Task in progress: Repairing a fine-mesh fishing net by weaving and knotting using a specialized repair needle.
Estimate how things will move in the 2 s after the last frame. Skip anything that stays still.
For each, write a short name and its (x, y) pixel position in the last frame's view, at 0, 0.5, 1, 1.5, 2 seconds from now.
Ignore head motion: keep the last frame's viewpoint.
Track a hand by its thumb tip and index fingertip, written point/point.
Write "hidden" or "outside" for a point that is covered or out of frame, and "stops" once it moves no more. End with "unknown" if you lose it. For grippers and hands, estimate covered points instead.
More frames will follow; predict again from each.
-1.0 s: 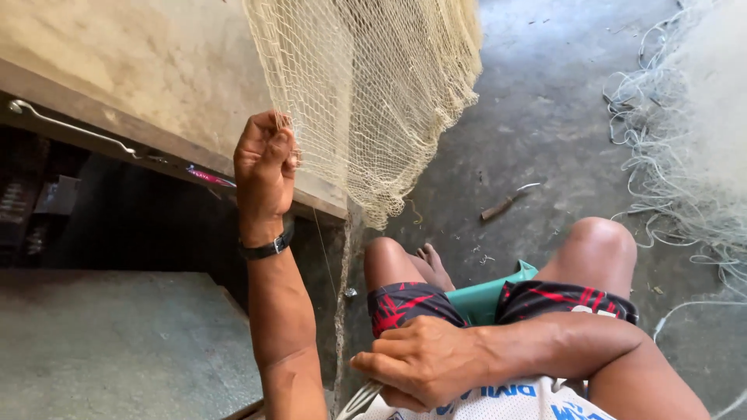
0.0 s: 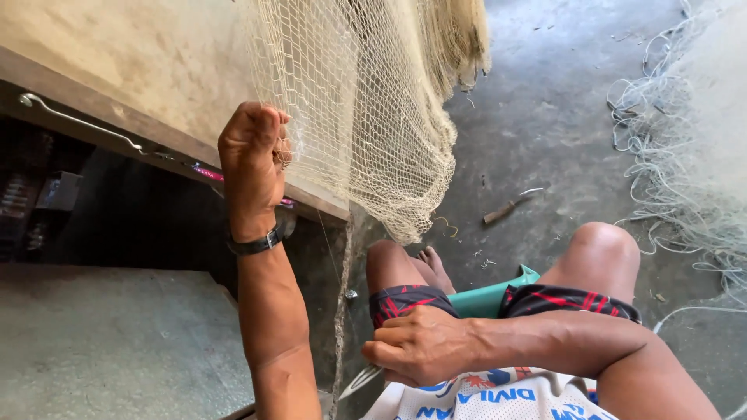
gray netting needle: (365, 377) (363, 237) (323, 159) (317, 158) (309, 159)
left hand: (270, 117)/(279, 124) (275, 124)/(266, 123) (276, 127)/(266, 125) (279, 132)/(270, 131) (267, 134)/(258, 131)
right hand: (380, 372)/(371, 354) (387, 246)/(360, 220) (333, 176)/(328, 155) (330, 177)/(323, 163) (319, 178)/(312, 166)

